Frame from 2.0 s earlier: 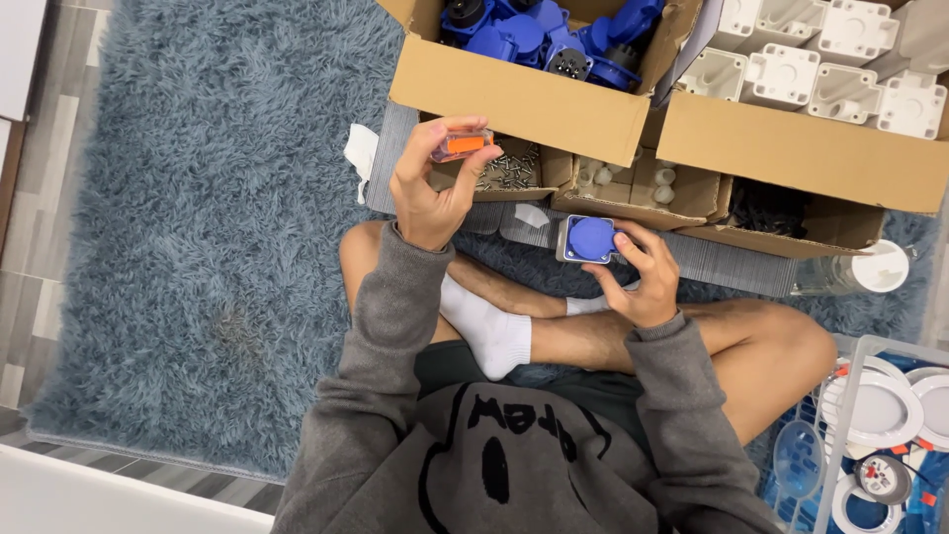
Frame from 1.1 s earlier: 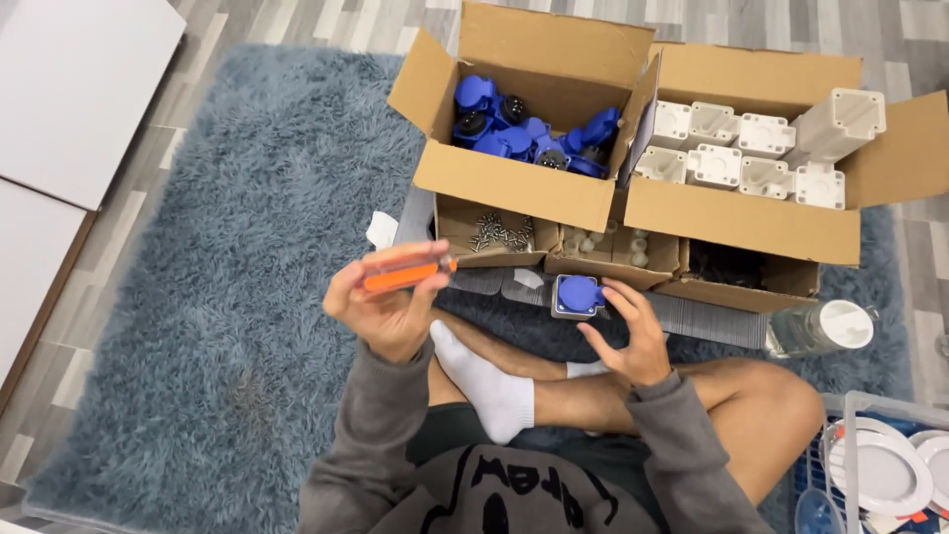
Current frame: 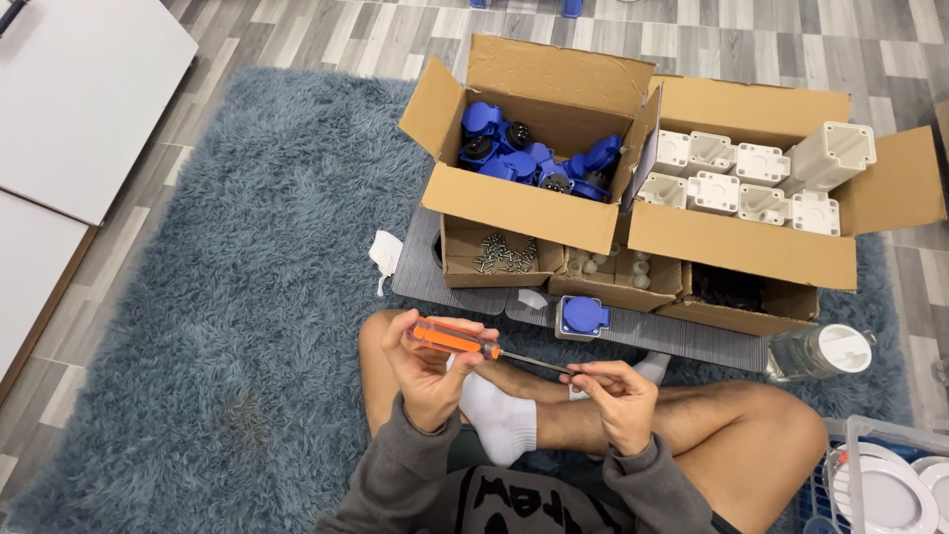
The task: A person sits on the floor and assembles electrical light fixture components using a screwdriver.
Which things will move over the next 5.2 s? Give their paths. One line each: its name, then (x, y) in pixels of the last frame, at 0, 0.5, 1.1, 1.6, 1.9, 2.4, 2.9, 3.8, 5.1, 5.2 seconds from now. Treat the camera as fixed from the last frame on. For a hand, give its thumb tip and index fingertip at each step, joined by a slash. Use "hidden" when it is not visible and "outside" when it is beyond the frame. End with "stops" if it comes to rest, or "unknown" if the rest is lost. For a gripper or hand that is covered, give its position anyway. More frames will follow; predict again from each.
orange-handled screwdriver: (485, 349) (457, 341) (458, 316) (482, 306) (499, 300) (536, 266) (585, 270) (570, 270) stops
left hand: (479, 358)/(419, 315) (447, 351)/(369, 306) (461, 327)/(377, 284) (493, 315)/(421, 268) (509, 306)/(446, 253) (559, 283)/(518, 219) (601, 295)/(595, 231) (583, 271)/(591, 229) (565, 274)/(591, 237) (587, 287)/(591, 233)
right hand: (580, 384)/(585, 371) (572, 337)/(585, 316) (559, 337)/(568, 337) (575, 337)/(584, 345) (576, 339)/(589, 346) (576, 340)/(600, 331) (576, 341)/(594, 332) stops

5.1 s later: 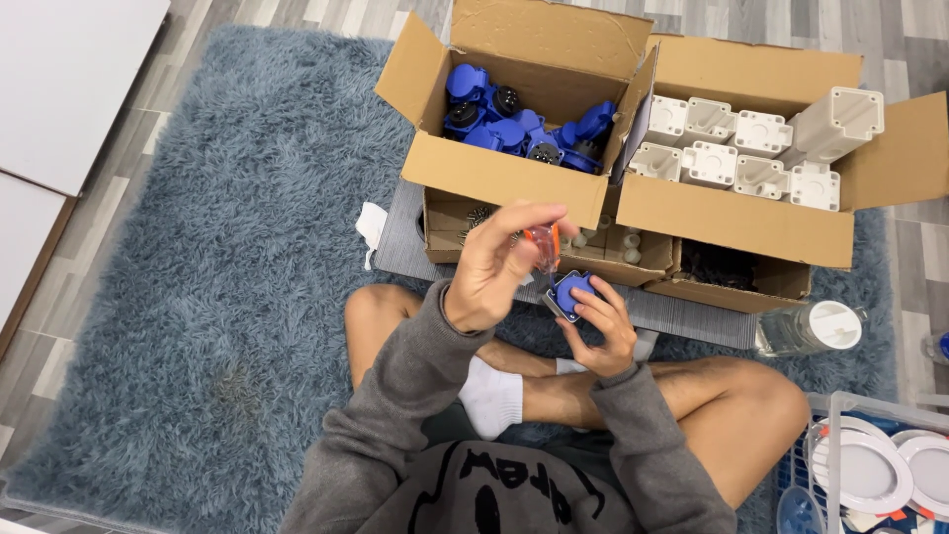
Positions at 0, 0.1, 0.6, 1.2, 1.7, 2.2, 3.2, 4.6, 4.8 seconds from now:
left hand: (538, 247)/(566, 208) (561, 261)/(566, 204) (554, 257)/(567, 216) (553, 250)/(564, 205) (528, 233)/(555, 194) (540, 237)/(560, 200) (556, 245)/(566, 203) (559, 260)/(579, 214) (564, 270)/(573, 212)

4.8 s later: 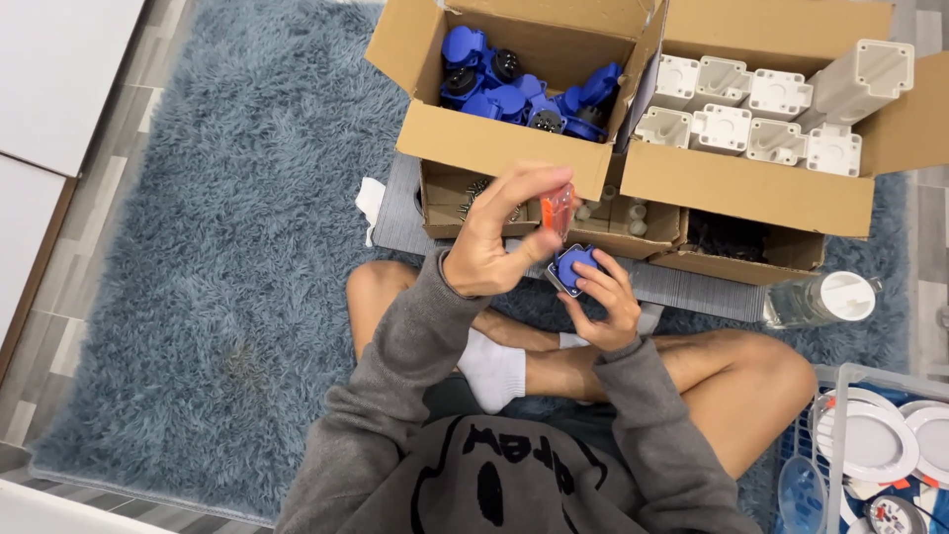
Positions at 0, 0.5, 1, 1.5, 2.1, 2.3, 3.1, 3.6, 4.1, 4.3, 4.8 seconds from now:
orange-handled screwdriver: (556, 217) (549, 214) (514, 246) (619, 342) (556, 337) (520, 334) (498, 374) stops
glass pitcher with white lid: (820, 300) (820, 300) (820, 300) (820, 300) (811, 298) (824, 296) (892, 384) outside (733, 512) (768, 512) (809, 487)
left hand: (562, 233)/(571, 170) (565, 247)/(563, 166) (532, 251)/(543, 218) (550, 366)/(596, 365) (556, 314)/(595, 303) (552, 319)/(592, 301) (556, 310)/(565, 299) (559, 314)/(559, 290) (560, 312)/(562, 290) (560, 309)/(562, 288) (557, 303)/(561, 284)
right hand: (561, 292)/(578, 281) (558, 291)/(576, 280) (564, 292)/(582, 278) (840, 297)/(918, 276) (784, 297)/(868, 274) (806, 295)/(890, 273) outside outside outside outside (701, 533)/(742, 508)

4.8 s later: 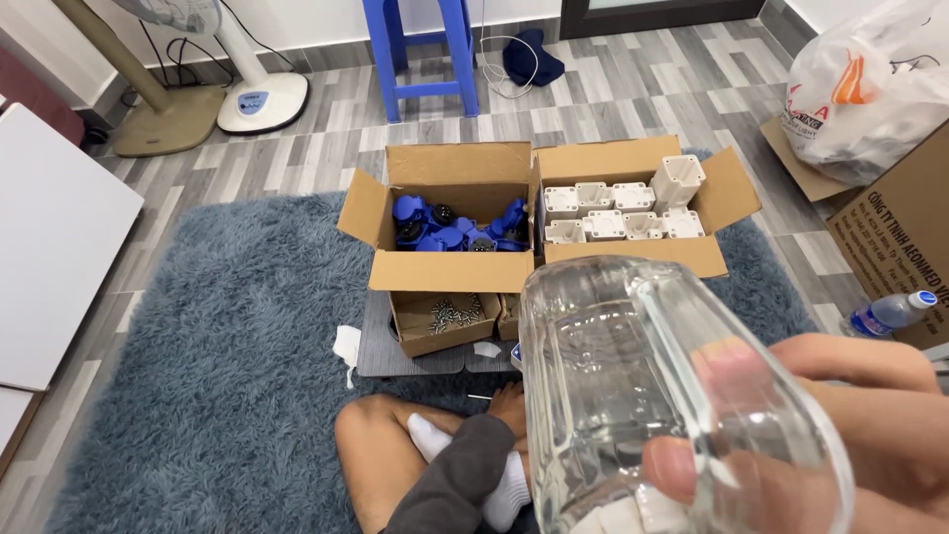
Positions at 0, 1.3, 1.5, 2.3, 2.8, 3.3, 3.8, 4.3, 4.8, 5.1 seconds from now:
white socket box with blue cover: (516, 356) (516, 356) (516, 356) (516, 356) (535, 352) (534, 369) (555, 420) (544, 420) (547, 425) (550, 427)
glass pitcher with white lid: (667, 400) (799, 298) (804, 294) (734, 328) (717, 329) stops
left hand: (539, 407)/(538, 388) (540, 416)/(541, 401) (538, 415)/(542, 398) (539, 415)/(546, 394) (544, 376)/(512, 333) (542, 386)/(522, 348) (554, 438)/(541, 391) (544, 444)/(536, 390) (544, 454)/(540, 401) (543, 458)/(538, 396)

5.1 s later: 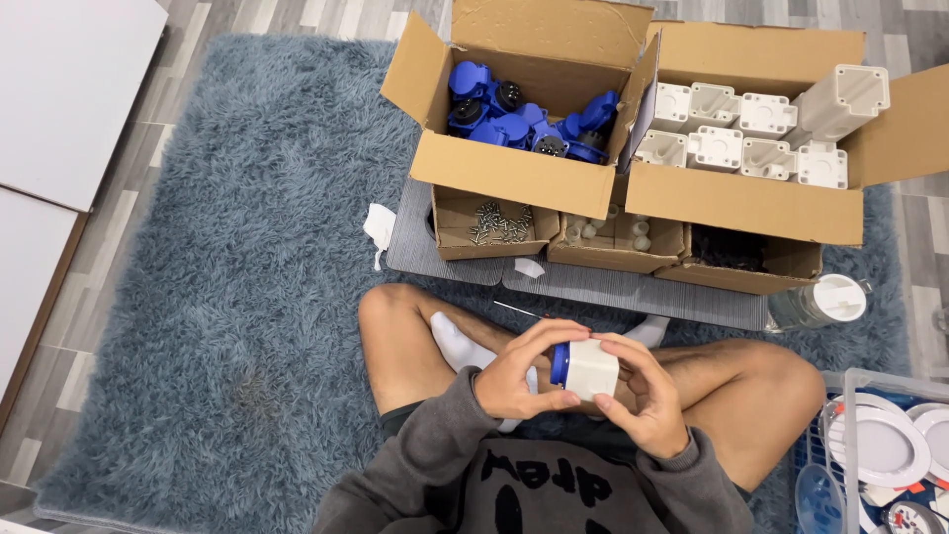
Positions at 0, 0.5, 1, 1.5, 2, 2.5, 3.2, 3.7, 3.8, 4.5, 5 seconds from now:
left hand: (575, 402)/(584, 338) (575, 403)/(582, 347) (567, 381)/(575, 325) (570, 388)/(571, 334) (571, 385)/(569, 320) (569, 398)/(571, 337) (561, 382)/(570, 331) (570, 410)/(575, 345) (573, 411)/(576, 340) (565, 393)/(568, 337) (568, 409)/(571, 340)
right hand: (598, 402)/(603, 347) (604, 383)/(606, 329) (594, 398)/(606, 341) (598, 393)/(610, 326) (593, 401)/(606, 337) (594, 407)/(603, 337) (591, 409)/(585, 365) (599, 388)/(600, 336) (597, 394)/(602, 340) (591, 411)/(604, 345) (590, 390)/(594, 333)

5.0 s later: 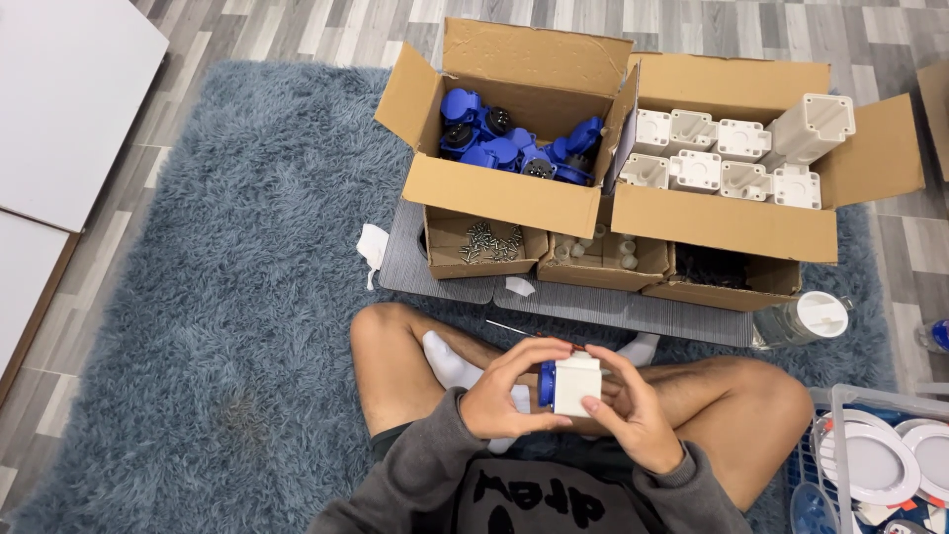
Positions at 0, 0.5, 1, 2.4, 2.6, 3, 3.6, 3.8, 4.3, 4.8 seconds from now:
left hand: (564, 424)/(567, 355) (555, 397)/(564, 350) (563, 426)/(570, 363) (561, 414)/(564, 355) (560, 411)/(566, 358) (565, 428)/(568, 366) (559, 411)/(565, 359) (560, 417)/(563, 359) stops
right hand: (586, 406)/(589, 349) (584, 418)/(582, 375) (591, 405)/(587, 357) (591, 431)/(586, 372) (594, 431)/(583, 384) (588, 408)/(585, 355) (589, 432)/(582, 378) (578, 434)/(589, 356) (581, 419)/(589, 359) (575, 437)/(586, 359)

